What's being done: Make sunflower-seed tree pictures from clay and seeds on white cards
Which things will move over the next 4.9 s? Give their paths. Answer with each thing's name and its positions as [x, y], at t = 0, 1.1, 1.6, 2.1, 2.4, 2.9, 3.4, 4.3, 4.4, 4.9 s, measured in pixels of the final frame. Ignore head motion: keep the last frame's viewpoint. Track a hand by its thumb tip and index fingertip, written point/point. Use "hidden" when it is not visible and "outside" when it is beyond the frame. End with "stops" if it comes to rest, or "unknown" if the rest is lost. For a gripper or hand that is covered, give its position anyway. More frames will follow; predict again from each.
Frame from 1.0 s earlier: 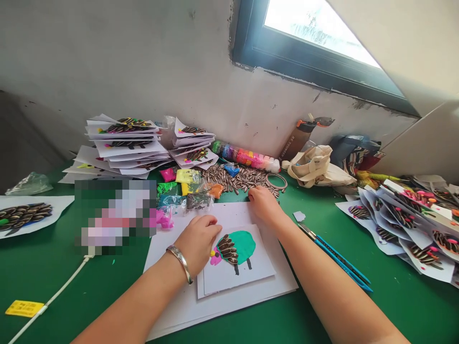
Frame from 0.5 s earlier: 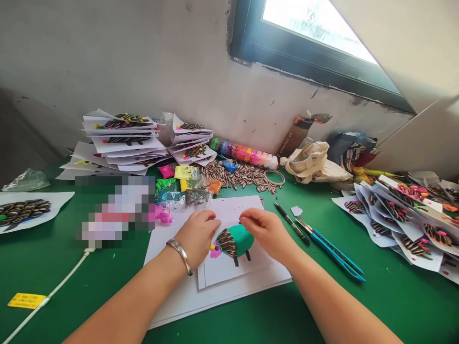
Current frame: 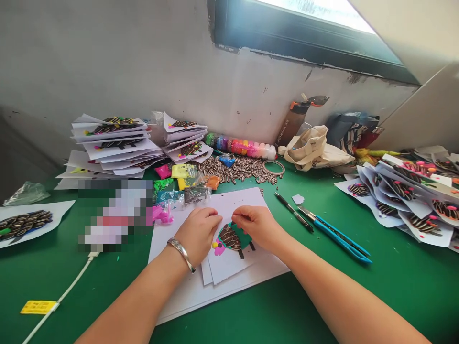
striped sunflower seed: hidden hidden hidden hidden [263, 191] [248, 221] [242, 228] [231, 230] [230, 229] [233, 232]
right hand: [236, 218]/[234, 225] [236, 219]/[232, 224] [240, 221]/[236, 229] [263, 190]/[254, 189] [269, 191]/[262, 195] [252, 219]/[252, 226] [247, 227]/[241, 224] [239, 232]/[234, 239] [239, 233]/[236, 243] [243, 230]/[242, 240]

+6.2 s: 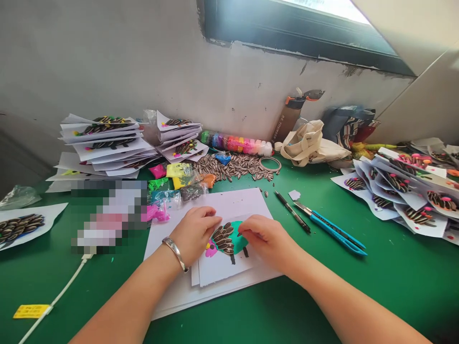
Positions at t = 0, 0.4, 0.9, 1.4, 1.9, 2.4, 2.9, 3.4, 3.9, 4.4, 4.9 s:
striped sunflower seed: [240, 234] [232, 233] [229, 234] [231, 235] [229, 238] [229, 238] hidden hidden hidden hidden hidden
striped sunflower seed: [266, 193] [266, 193] [266, 193] [266, 193] [265, 194] [265, 194] [264, 194] [259, 201] [232, 239] stops
right hand: [248, 232]/[239, 237] [239, 232]/[233, 237] [238, 231]/[232, 239] [240, 232]/[237, 238] [248, 220]/[243, 224] [260, 189]/[255, 191] [272, 197]/[268, 202] [262, 203]/[256, 203] [243, 238]/[232, 242] [242, 237]/[233, 242] [237, 238]/[230, 245]

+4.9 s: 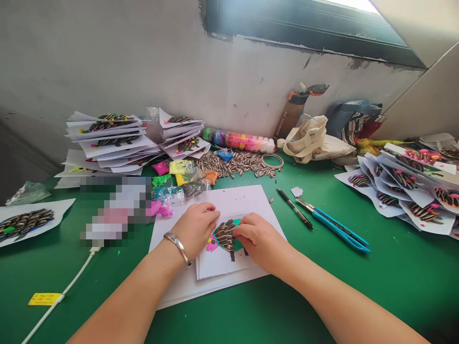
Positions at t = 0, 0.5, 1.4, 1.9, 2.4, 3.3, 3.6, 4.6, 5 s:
striped sunflower seed: [271, 200] [271, 200] [269, 199] [272, 200] [238, 241] [238, 241] [236, 241] hidden hidden
striped sunflower seed: hidden hidden hidden hidden hidden hidden hidden [264, 173] [268, 185]
right hand: [240, 233]/[233, 240] [244, 231]/[243, 241] [273, 200]/[270, 204] [277, 200]/[271, 201] [249, 240]/[241, 247] [247, 238]/[243, 242] [248, 239]/[247, 247] [269, 174]/[263, 176] [270, 187]/[265, 187]

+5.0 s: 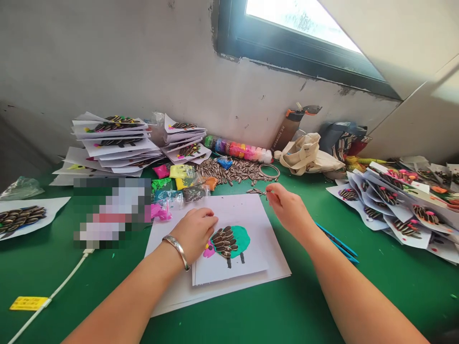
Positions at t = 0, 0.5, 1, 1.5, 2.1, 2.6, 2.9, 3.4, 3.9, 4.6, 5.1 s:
striped sunflower seed: [266, 194] [237, 252] [235, 254] [235, 255] [236, 252] [235, 253] [235, 254] [235, 254] [235, 254] hidden hidden
striped sunflower seed: hidden hidden hidden hidden hidden hidden hidden [249, 193] [250, 196] [233, 226] [232, 227]
right hand: [268, 196]/[263, 196] [244, 252]/[236, 254] [244, 254]/[237, 258] [245, 255]/[240, 263] [245, 253]/[240, 257] [244, 252]/[238, 257] [263, 207]/[255, 207] [256, 194]/[253, 197] [255, 201]/[250, 203] [240, 226]/[234, 228] [239, 226]/[233, 231]

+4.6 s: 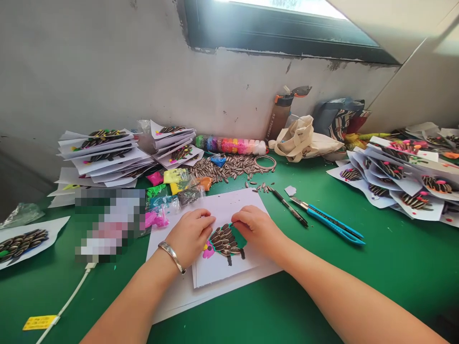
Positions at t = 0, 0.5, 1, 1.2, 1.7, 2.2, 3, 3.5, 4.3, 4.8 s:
striped sunflower seed: hidden hidden hidden hidden hidden [238, 185] [234, 228] stops
right hand: [238, 223]/[232, 226] [236, 223]/[232, 229] [242, 219]/[234, 222] [241, 224]/[234, 231] [251, 182]/[249, 188] [243, 183]/[242, 187] [242, 227]/[235, 231] [240, 228]/[237, 235] [244, 228]/[241, 232] [242, 226]/[235, 228]

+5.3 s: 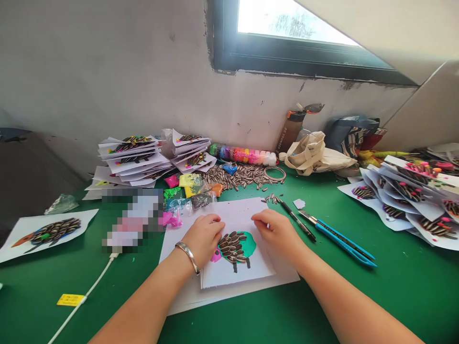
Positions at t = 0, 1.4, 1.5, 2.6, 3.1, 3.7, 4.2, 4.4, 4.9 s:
right hand: [260, 220]/[252, 222] [251, 240]/[242, 243] [251, 240]/[242, 242] [252, 237]/[244, 240] [250, 239]/[241, 245] [249, 239]/[240, 245] [253, 238]/[248, 246] [253, 240]/[249, 249] [276, 203]/[269, 203]

